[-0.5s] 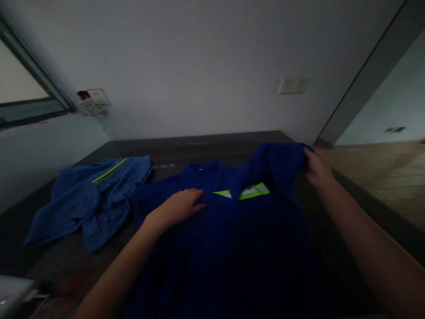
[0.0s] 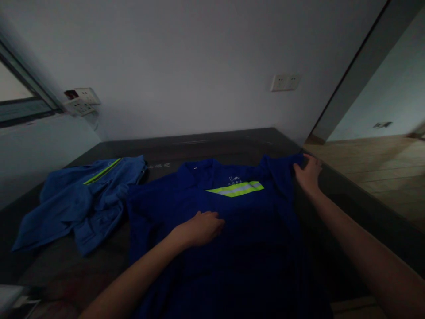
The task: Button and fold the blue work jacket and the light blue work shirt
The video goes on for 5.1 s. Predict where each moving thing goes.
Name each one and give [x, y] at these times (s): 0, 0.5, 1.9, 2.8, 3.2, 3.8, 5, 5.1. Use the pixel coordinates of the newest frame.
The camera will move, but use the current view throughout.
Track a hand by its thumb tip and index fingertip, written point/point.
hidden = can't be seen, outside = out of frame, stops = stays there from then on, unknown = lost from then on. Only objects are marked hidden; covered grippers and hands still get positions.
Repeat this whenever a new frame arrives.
dark blue work jacket with reflective stripe: [222, 232] [213, 232] [219, 231] [224, 207] [219, 199] [221, 197] [215, 209] [216, 210]
left hand: [219, 229]/[218, 232] [102, 149]/[93, 150] [183, 201]/[182, 199] [193, 170]/[189, 171] [192, 163]/[189, 163] [190, 166]/[187, 157] [146, 232]/[143, 232] [161, 223]/[152, 221]
right hand: [295, 164]/[302, 156] [242, 186]/[241, 189] [237, 186]/[244, 188] [241, 163]/[241, 164] [237, 158]/[237, 158] [235, 173]/[233, 166] [270, 253]/[261, 236] [265, 256]/[259, 236]

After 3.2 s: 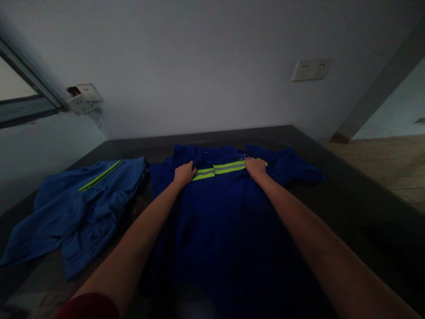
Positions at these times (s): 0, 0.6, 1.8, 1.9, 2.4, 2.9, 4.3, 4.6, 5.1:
dark blue work jacket with reflective stripe: [226, 211] [228, 212] [220, 235] [221, 234] [219, 230] [220, 226] [220, 214] stops
left hand: [196, 168]/[193, 167] [193, 173]/[190, 162] [134, 264]/[133, 258] [154, 248]/[146, 241] [155, 201]/[156, 198] [200, 238]/[195, 231] [210, 178]/[211, 179] [211, 177]/[212, 178] [211, 174]/[213, 174]
right hand: [248, 164]/[247, 163] [246, 185]/[243, 175] [294, 308]/[280, 278] [286, 309]/[277, 275] [291, 288]/[288, 291] [291, 279]/[285, 269] [217, 175]/[215, 177] stops

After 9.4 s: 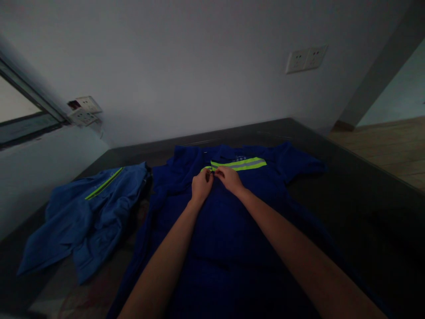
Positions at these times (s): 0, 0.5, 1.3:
right hand: [216, 174]/[215, 175] [217, 174]/[216, 176] [224, 170]/[219, 168]

